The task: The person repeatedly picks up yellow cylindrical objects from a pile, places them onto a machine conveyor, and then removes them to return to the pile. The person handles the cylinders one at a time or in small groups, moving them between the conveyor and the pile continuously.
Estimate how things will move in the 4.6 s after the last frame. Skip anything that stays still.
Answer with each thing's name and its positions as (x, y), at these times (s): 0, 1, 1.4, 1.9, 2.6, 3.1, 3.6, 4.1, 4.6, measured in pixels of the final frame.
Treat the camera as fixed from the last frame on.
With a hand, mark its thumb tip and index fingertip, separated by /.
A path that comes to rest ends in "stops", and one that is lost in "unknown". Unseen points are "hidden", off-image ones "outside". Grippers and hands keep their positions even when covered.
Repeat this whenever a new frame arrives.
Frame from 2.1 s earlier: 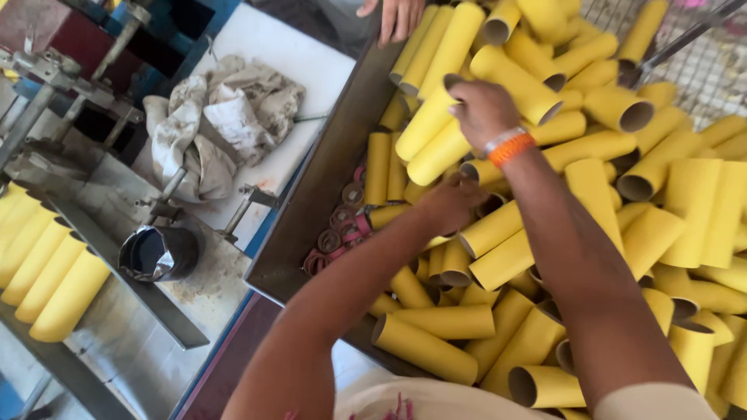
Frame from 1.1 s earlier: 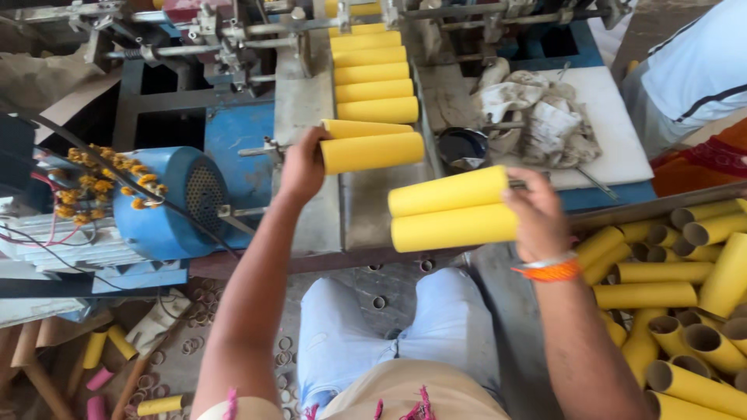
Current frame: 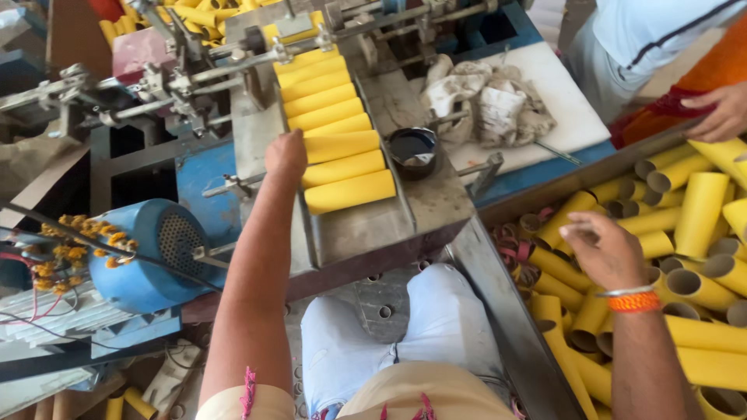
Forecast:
pair of yellow cardboard tubes: (338, 139) (327, 114) stops
pair of yellow cardboard tubes: (546, 376) (546, 376) (551, 394) (591, 385) (368, 255) (358, 199) (361, 168) (371, 163) (359, 160)
pair of yellow cardboard tubes: hidden hidden hidden hidden hidden (498, 202) (428, 223) (425, 223) (373, 207)
left hand: (296, 137)/(298, 135) (526, 326)/(545, 335) (520, 339)/(534, 346) (572, 336)/(576, 337) (298, 266)/(311, 255) (293, 217)/(302, 204) (304, 179)/(308, 170) (308, 175)/(314, 170) (317, 196)/(309, 180)
right hand: (561, 231)/(569, 216) (590, 335)/(580, 315) (576, 343)/(554, 325) (556, 323)/(541, 313) (551, 305)/(546, 306) (564, 213)/(537, 195) (464, 214)/(463, 193) (457, 214)/(456, 192) (407, 201)/(400, 185)

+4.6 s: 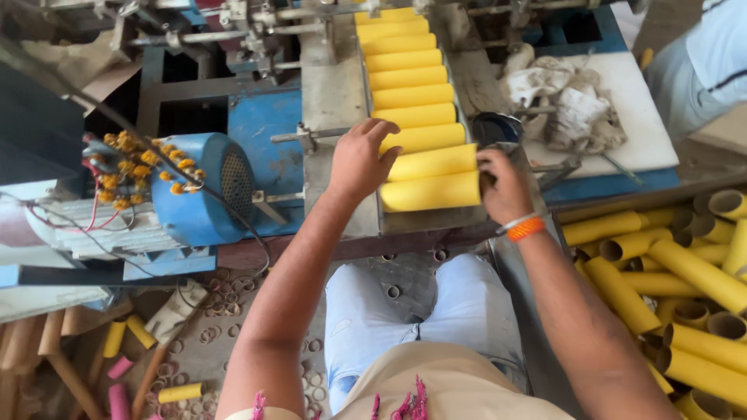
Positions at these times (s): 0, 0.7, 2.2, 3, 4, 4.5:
pair of yellow cardboard tubes: (420, 128) (375, 91) (375, 91) hidden hidden hidden
pair of yellow cardboard tubes: (431, 178) (405, 121) stops
pair of yellow cardboard tubes: hidden hidden (739, 242) (477, 188) (399, 160) (363, 120)
yellow cardboard tube: hidden hidden (686, 289) (660, 235) (527, 229) (477, 217)
yellow cardboard tube: hidden hidden (695, 277) (686, 179) (530, 187) (476, 184)
left hand: (398, 151)/(394, 133) (608, 263)/(620, 256) (614, 229)/(613, 228) (390, 189)/(394, 170) (367, 163)/(367, 149) (431, 255)/(419, 207)
right hand: (480, 176)/(478, 157) (649, 325)/(647, 297) outside/(740, 300) outside (589, 208)/(594, 187) (523, 191)/(527, 175)

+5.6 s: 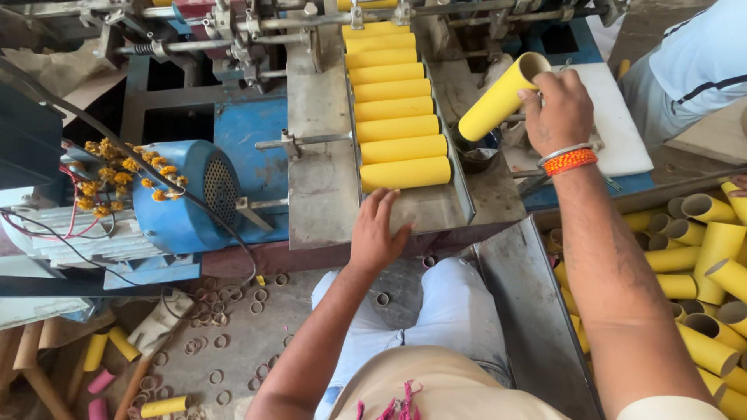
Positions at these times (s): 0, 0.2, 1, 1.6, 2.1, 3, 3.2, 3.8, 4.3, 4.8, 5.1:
yellow cardboard tube: (502, 97) (488, 105) (454, 122) (390, 148) stops
pair of yellow cardboard tubes: hidden hidden hidden hidden (544, 356) (597, 375) (571, 285) (401, 177) (400, 133) stops
pair of yellow cardboard tubes: hidden hidden hidden hidden (666, 359) (687, 341) (661, 272) (551, 229) (510, 229) (465, 199) (407, 182)
left hand: (411, 227)/(395, 194) (412, 222)/(394, 192) (412, 220)/(395, 193) (556, 287)/(565, 266) (562, 319)/(559, 316) (623, 346)/(631, 349) (547, 258)/(566, 252) (354, 177)/(358, 164) (367, 205)/(364, 183) outside outside/(465, 391)
right hand: (519, 96)/(533, 89) (500, 101)/(511, 93) (494, 113)/(502, 120) (553, 256)/(558, 249) (694, 382)/(742, 367) (733, 369)/outside (731, 299)/outside (621, 233)/(640, 217) (570, 225)/(581, 204) (515, 189)/(524, 170) (447, 163)/(453, 150)

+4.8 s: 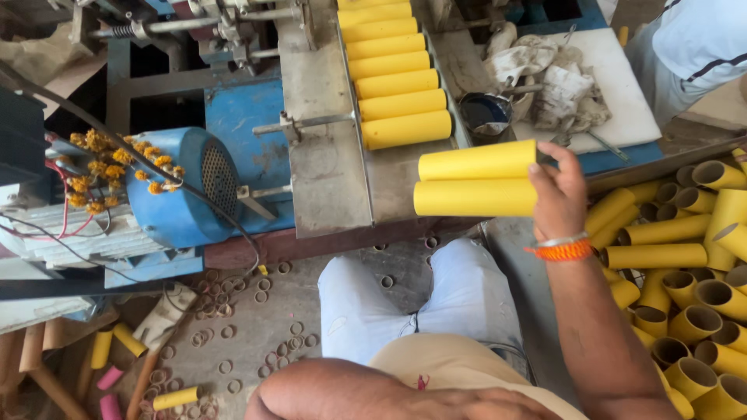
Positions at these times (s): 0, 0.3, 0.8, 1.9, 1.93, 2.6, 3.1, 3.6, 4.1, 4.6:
pair of yellow cardboard tubes: (477, 180) (417, 164) (395, 143) stops
pair of yellow cardboard tubes: hidden hidden hidden (563, 283) (560, 285) (610, 294) (558, 253) (400, 199) (402, 166) (394, 120)
pair of yellow cardboard tubes: hidden hidden hidden outside outside (659, 273) (663, 262) (582, 229) (507, 214) (470, 205)
left hand: outside outside/(507, 369) (587, 331)/(595, 294) (538, 288)/(533, 267) (539, 293)/(533, 274) (580, 268)/(578, 265) (523, 237)/(538, 230) (347, 204)/(353, 195) (357, 169)/(365, 161) (333, 154)/(330, 152)
right hand: (532, 167)/(540, 147) (459, 143)/(465, 129) (616, 295)/(626, 283) outside outside (688, 288)/(679, 283) (726, 286)/(727, 272) (662, 248)/(701, 215) (567, 219)/(584, 179) (524, 204)/(532, 170)

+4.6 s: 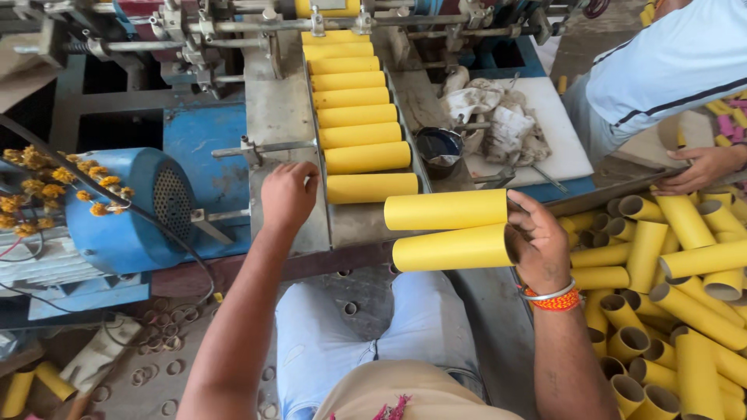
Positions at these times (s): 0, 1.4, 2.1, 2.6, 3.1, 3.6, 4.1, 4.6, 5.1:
pair of yellow cardboard tubes: (451, 229) (384, 201) (359, 142) stops
yellow cardboard tube: hidden hidden (654, 332) (650, 307) (610, 300) (502, 288) (542, 242) (444, 253) (440, 279)
brown cardboard scrap: hidden hidden hidden (655, 300) (615, 301) (489, 294) (279, 270) (219, 388) (219, 388)
left hand: (317, 176)/(314, 175) (380, 235)/(376, 196) (577, 334)/(602, 314) (623, 315)/(645, 290) (603, 329)/(611, 300) (475, 293)/(488, 287) (214, 271)/(217, 269) (349, 326)/(324, 272) (368, 223)/(395, 233)
right hand: (503, 228)/(509, 196) (468, 218)/(465, 204) (645, 349)/(642, 329) (637, 317)/(648, 316) (582, 312)/(628, 269) (507, 296)/(510, 258) (517, 251)/(549, 215) (441, 254)/(454, 220) (465, 334)/(480, 260)

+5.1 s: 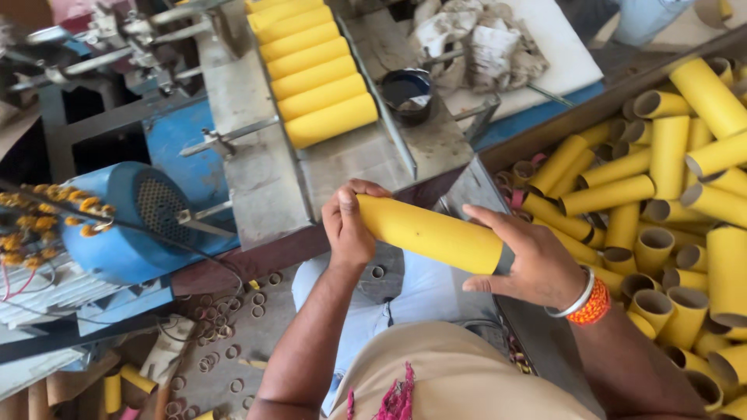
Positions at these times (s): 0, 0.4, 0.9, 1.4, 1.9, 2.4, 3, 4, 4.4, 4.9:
yellow cardboard tube: (430, 233) (622, 281) (728, 280) (714, 317) hidden hidden hidden hidden hidden hidden
pair of yellow cardboard tubes: hidden hidden hidden hidden (631, 234) (608, 206) (426, 107) (329, 91) (302, 71) (302, 71)
pair of yellow cardboard tubes: hidden hidden hidden hidden (713, 247) (681, 232) (601, 127) (340, 115) stops
yellow cardboard tube: hidden hidden hidden hidden hidden hidden hidden hidden (547, 225) (528, 232)
yellow cardboard tube: hidden hidden hidden hidden hidden hidden hidden hidden (615, 189) (636, 160)
left hand: (344, 191)/(379, 196) (457, 214)/(463, 202) (586, 255)/(606, 237) (646, 260)/(658, 255) (630, 209)/(632, 211) (590, 206)/(595, 202) (360, 122)/(364, 109) (284, 107)/(284, 104) (403, 80)/(415, 70) (561, 243)/(586, 235)
right hand: (463, 283)/(466, 206) (672, 328)/(635, 282) (712, 246)/(736, 225) (714, 269)/(725, 247) outside (728, 242)/(739, 241) (678, 128)/(688, 113) (490, 172)/(492, 160) (608, 216)/(622, 200) (616, 178)/(622, 160)

